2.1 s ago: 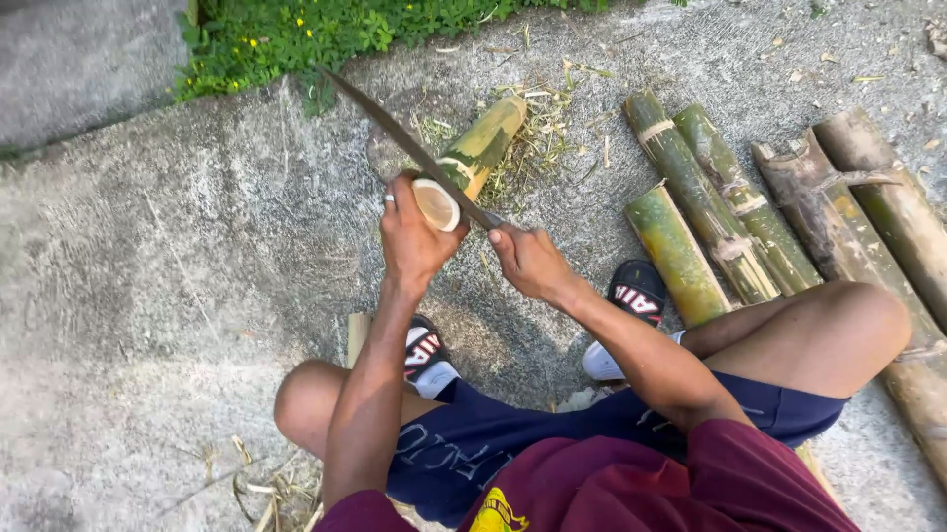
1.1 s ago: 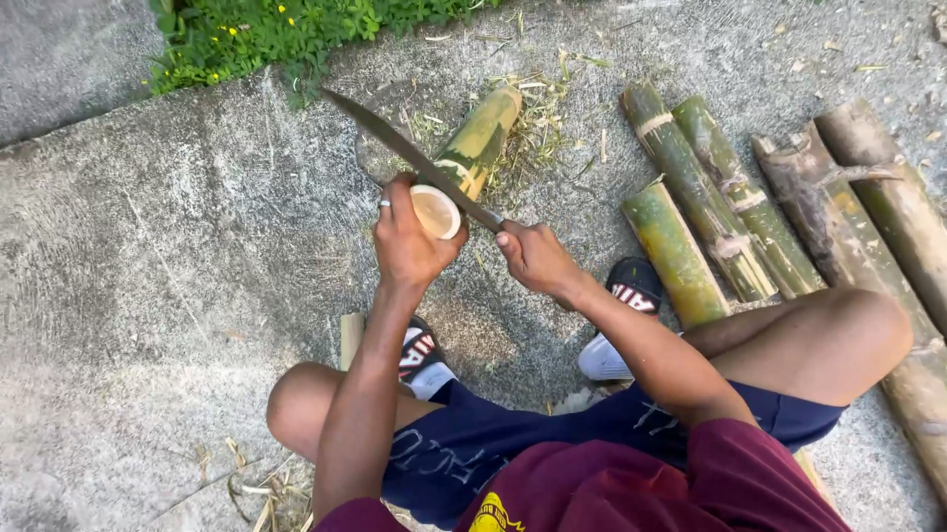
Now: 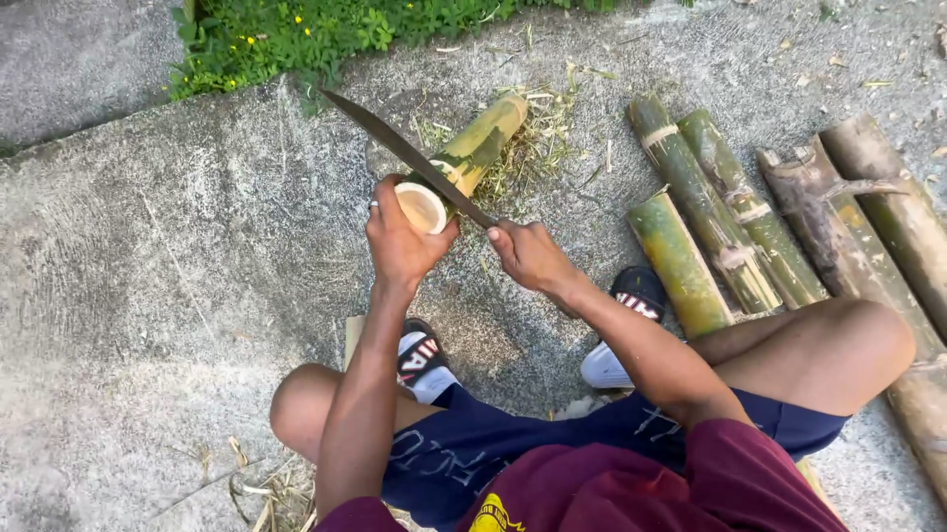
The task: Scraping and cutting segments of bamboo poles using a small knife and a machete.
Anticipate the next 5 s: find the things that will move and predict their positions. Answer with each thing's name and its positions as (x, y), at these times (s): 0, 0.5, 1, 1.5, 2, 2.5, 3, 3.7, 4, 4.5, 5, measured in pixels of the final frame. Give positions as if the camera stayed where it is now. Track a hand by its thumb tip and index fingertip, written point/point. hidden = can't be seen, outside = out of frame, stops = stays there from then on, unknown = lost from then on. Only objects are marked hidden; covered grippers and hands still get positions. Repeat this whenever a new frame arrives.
long dark machete: (425, 168) (436, 159) (427, 169) (430, 157) (433, 156) (413, 175) (440, 163) (442, 170) (431, 165) (459, 145) (447, 169)
right hand: (491, 229)/(499, 243) (488, 226)/(496, 243) (495, 226)/(505, 244) (489, 213)/(496, 234) (490, 225)/(499, 243) (486, 225)/(488, 230) (494, 223)/(503, 240) (503, 226)/(510, 243) (494, 223)/(501, 242) (506, 210)/(513, 235) (507, 228)/(516, 246)

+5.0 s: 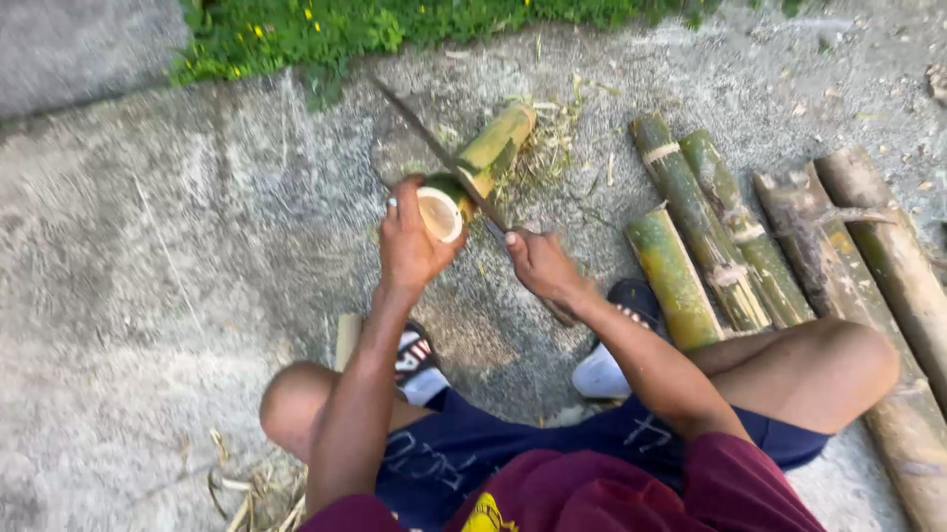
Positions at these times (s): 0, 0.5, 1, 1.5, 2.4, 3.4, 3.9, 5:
long dark machete: (456, 171) (460, 174) (537, 190) (531, 195) (439, 175) (453, 167) (442, 174) (463, 170)
partly scraped green bamboo segment: (478, 167) (478, 167) (459, 164) (445, 162) (475, 179) (478, 180) (479, 174) (471, 173)
left hand: (465, 228)/(420, 174) (462, 220)/(415, 169) (462, 202)/(389, 149) (449, 195)/(371, 145) (468, 236)/(422, 182) (473, 231)/(423, 181) (471, 226)/(422, 173) (472, 224)/(418, 166)
right hand: (512, 234)/(519, 253) (510, 239)/(512, 248) (559, 249)/(548, 279) (558, 254)/(547, 284) (502, 256)/(504, 275) (502, 245)/(503, 262) (505, 239)/(506, 252) (514, 240)/(516, 259)

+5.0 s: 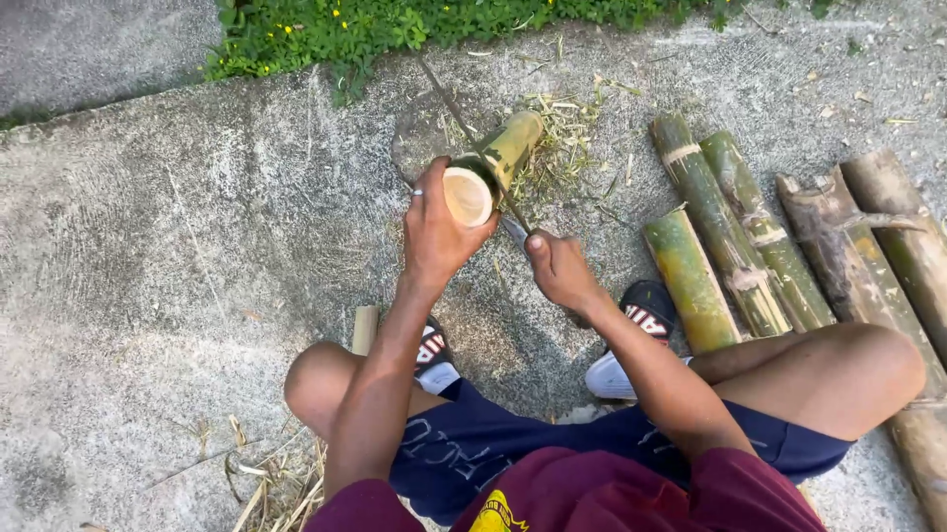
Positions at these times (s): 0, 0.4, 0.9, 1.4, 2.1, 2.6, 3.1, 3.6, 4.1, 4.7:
long dark machete: (485, 163) (486, 162) (462, 155) (491, 151) (491, 158) (466, 161) (492, 164) (501, 157) (478, 165) (488, 163)

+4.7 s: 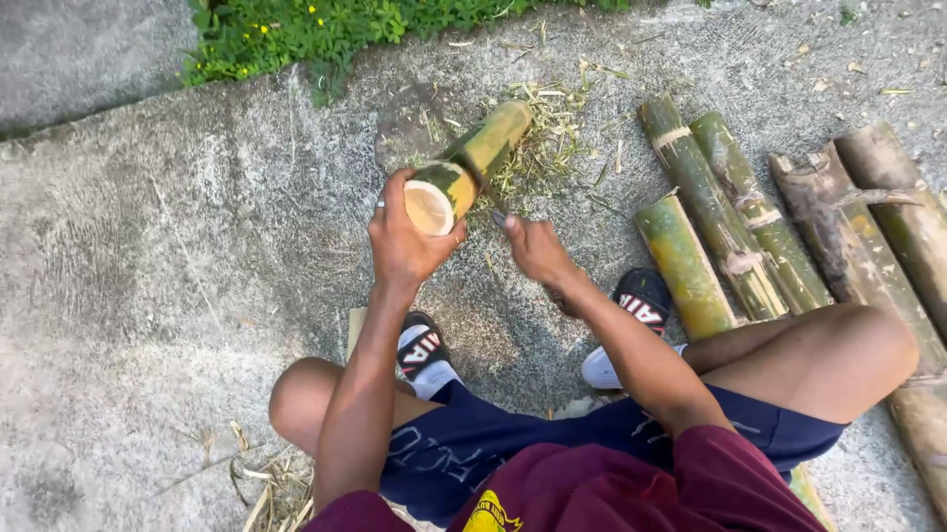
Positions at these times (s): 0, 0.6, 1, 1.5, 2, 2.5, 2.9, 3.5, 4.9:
long dark machete: (466, 163) (442, 173) (468, 161) (498, 169) (447, 192) (415, 180) (426, 181) (430, 180) (471, 158)
right hand: (509, 224)/(514, 245) (498, 240)/(496, 242) (510, 220)/(513, 246) (541, 242)/(535, 241) (509, 256)/(499, 270) (484, 254)/(491, 261) (491, 252)/(492, 252) (497, 242)/(507, 257) (513, 213)/(517, 242)

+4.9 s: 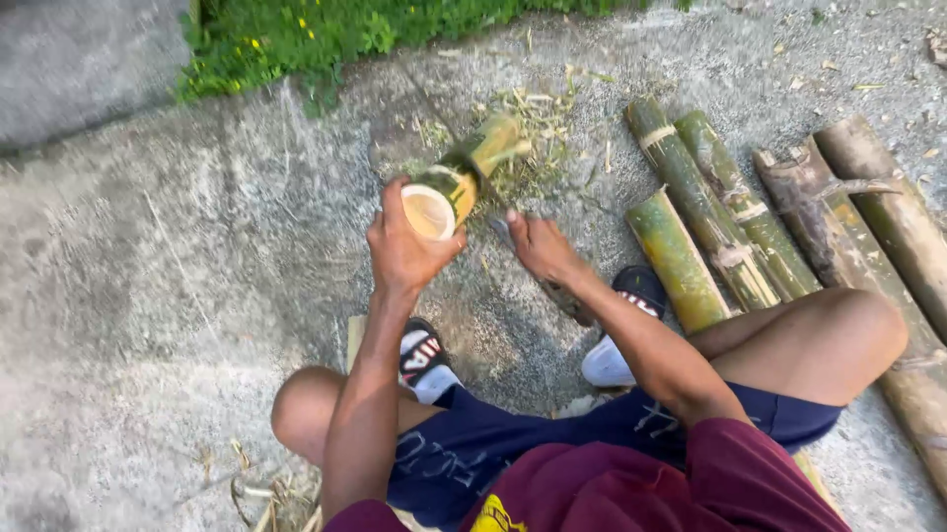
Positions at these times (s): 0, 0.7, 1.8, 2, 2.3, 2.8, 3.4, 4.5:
long dark machete: (466, 157) (417, 171) (438, 161) (414, 178) (413, 167) (471, 161) (455, 170) (404, 179)
right hand: (508, 209)/(513, 238) (487, 238)/(495, 252) (492, 227)/(499, 243) (490, 239)/(496, 247) (489, 230)/(496, 246) (507, 205)/(509, 236) (510, 238)/(509, 256) (483, 249)/(487, 254)

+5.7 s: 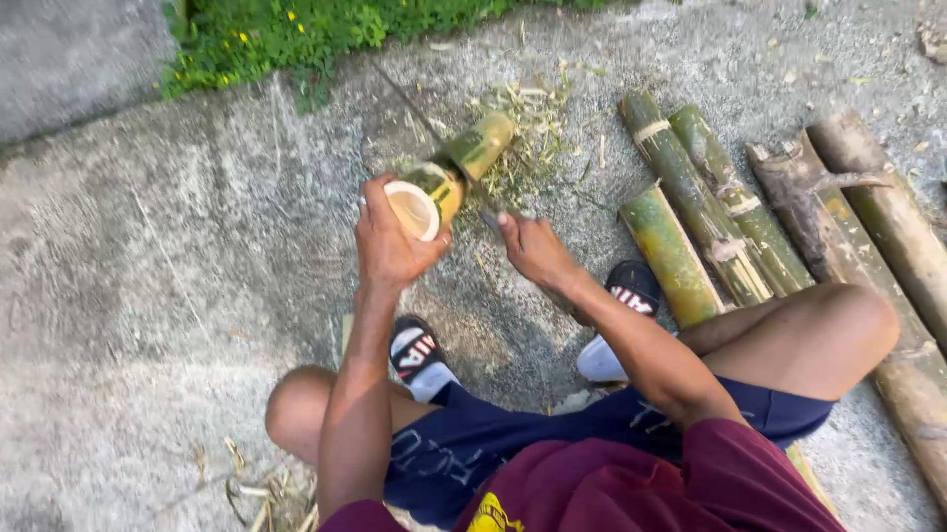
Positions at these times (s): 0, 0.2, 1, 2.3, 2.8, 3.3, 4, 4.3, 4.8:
long dark machete: (448, 154) (401, 170) (446, 163) (401, 170) (465, 159) (411, 169) (400, 172) (398, 178) (418, 175)
right hand: (499, 213)/(502, 229) (485, 239)/(489, 249) (495, 215)/(495, 226) (481, 229)/(483, 224) (504, 200)/(505, 225) (484, 229)/(489, 240) (484, 232)/(491, 240) (478, 239)/(483, 237) (484, 234)/(491, 241)

